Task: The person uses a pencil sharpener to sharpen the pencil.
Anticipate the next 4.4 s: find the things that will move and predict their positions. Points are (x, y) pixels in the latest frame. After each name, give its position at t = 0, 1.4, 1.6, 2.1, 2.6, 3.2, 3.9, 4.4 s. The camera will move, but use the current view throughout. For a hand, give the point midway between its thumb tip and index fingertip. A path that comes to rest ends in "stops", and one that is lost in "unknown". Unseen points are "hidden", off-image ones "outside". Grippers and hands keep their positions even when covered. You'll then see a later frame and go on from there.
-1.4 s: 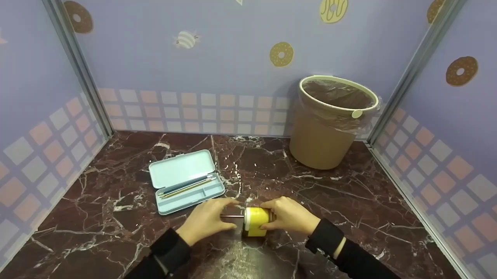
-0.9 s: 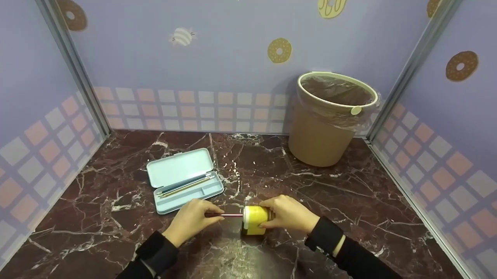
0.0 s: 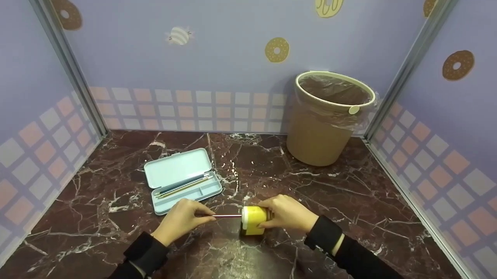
red pencil: (228, 216) (227, 216) (227, 216) (227, 216) (226, 216) (225, 216) (223, 216) (215, 219)
left hand: (212, 214) (211, 214) (211, 214) (209, 215) (206, 215) (206, 216) (204, 216) (193, 220)

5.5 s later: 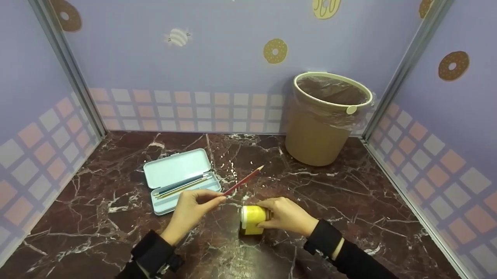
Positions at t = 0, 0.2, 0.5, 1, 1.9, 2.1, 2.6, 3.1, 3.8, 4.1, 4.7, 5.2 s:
red pencil: (242, 181) (250, 182) (257, 180) (266, 180) (270, 181) (268, 181) (259, 187) (251, 197) (250, 194) (248, 194) (244, 198) (247, 194)
left hand: (222, 195) (230, 195) (237, 195) (246, 194) (249, 197) (246, 196) (244, 192) (246, 196) (239, 194) (235, 194) (211, 201) (163, 196)
right hand: (253, 214) (253, 213) (254, 208) (256, 193) (254, 189) (257, 188) (260, 189) (261, 190) (265, 190) (268, 191) (266, 192) (267, 189)

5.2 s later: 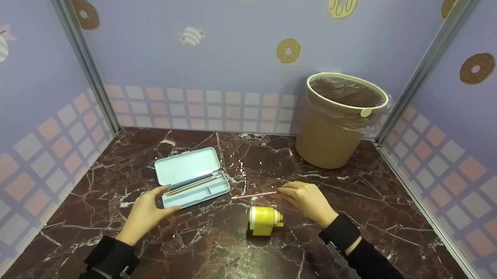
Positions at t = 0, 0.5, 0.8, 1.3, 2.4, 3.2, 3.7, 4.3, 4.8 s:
red pencil: (256, 195) (255, 191) (249, 186) (222, 176) (193, 184) stops
right hand: (277, 190) (275, 187) (269, 180) (245, 168) (217, 168) (212, 173) (210, 173) (211, 173) (215, 170)

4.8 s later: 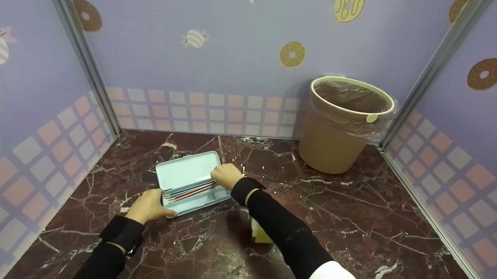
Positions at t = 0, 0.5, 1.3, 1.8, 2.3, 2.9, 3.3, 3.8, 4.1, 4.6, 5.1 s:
yellow pencil sharpener: (261, 230) (261, 230) (267, 230) (268, 229) (268, 229) (273, 221) (275, 209) (275, 204) (274, 204) (275, 205) (271, 214)
left hand: (169, 204) (169, 206) (169, 203) (170, 204) (169, 204) (199, 197) (244, 202) (262, 204) (263, 202) (264, 206) (261, 214)
right hand: (217, 174) (234, 173) (257, 213) (260, 222) (259, 222) (271, 215) (272, 203) (272, 195) (271, 195) (273, 196) (279, 192)

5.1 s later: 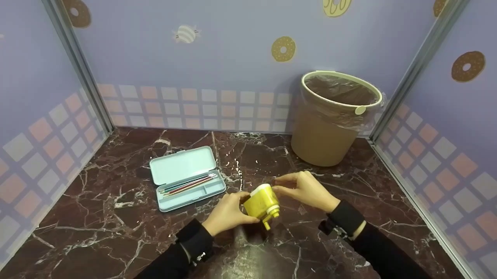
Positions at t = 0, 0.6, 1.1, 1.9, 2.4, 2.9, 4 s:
yellow pencil sharpener: (262, 203) (263, 216) (263, 223) (263, 216) (261, 215) stops
left hand: (253, 206) (256, 219) (255, 223) (255, 213) (258, 216) (257, 220) (254, 221)
right hand: (271, 184) (269, 200) (265, 211) (270, 212) (267, 215) (263, 215) (262, 220)

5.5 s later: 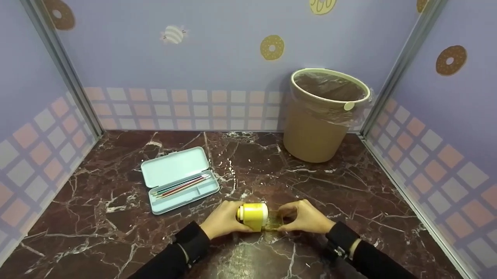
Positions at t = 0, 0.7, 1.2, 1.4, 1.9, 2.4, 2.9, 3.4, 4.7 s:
translucent yellow shavings drawer: (273, 221) (292, 202) (318, 131) (327, 106) (337, 85) (333, 90) hidden hidden hidden
right hand: (274, 218) (295, 201) (322, 133) (329, 108) (338, 85) (337, 85) (326, 78) (323, 81) (325, 85)

